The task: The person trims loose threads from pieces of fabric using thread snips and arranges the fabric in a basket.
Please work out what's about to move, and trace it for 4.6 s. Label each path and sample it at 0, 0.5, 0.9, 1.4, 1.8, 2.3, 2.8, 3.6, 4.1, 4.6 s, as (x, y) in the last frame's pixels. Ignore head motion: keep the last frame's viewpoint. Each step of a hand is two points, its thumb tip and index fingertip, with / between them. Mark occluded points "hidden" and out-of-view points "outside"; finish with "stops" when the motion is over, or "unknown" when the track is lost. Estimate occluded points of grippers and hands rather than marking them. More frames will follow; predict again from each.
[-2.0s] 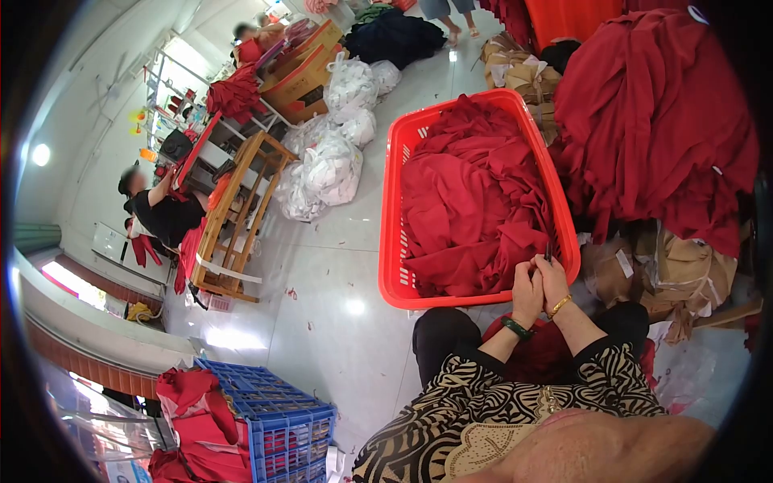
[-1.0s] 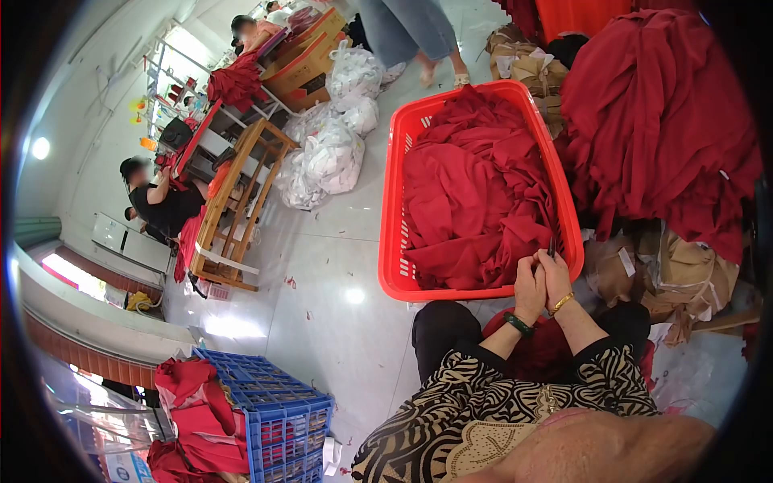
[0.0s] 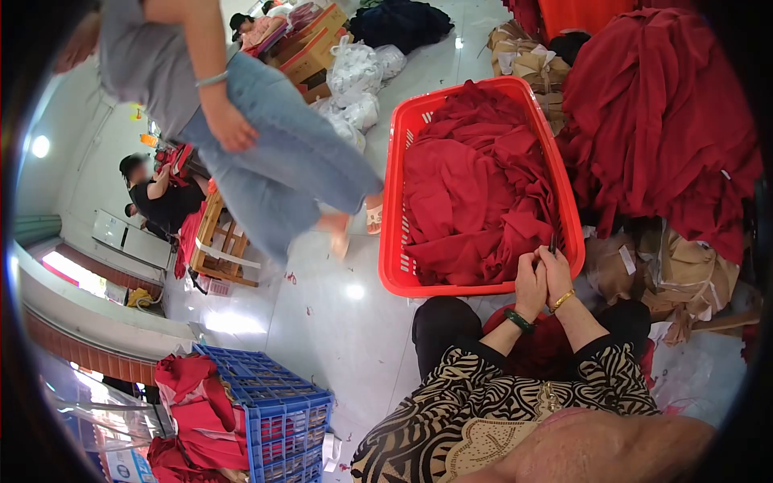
blue-handled thread snips: (553, 244) (554, 244) (553, 244) (552, 243) (552, 243) (560, 236) (549, 225) (540, 252) (528, 259) (525, 262)
left hand: (541, 259)/(536, 255) (540, 260)/(536, 255) (540, 259)/(537, 254) (540, 259)/(537, 254) (540, 259)/(536, 255) (545, 261)/(540, 251) (556, 273)/(550, 257) (564, 299)/(563, 286) (559, 307)/(569, 290) (555, 307)/(565, 290)
right hand: (543, 247)/(540, 251) (543, 249)/(538, 250) (543, 248)/(538, 251) (543, 248)/(538, 251) (543, 247)/(539, 251) (549, 241)/(545, 245) (540, 227)/(545, 226) (534, 257)/(540, 246) (523, 266)/(528, 255) (523, 268)/(528, 257)

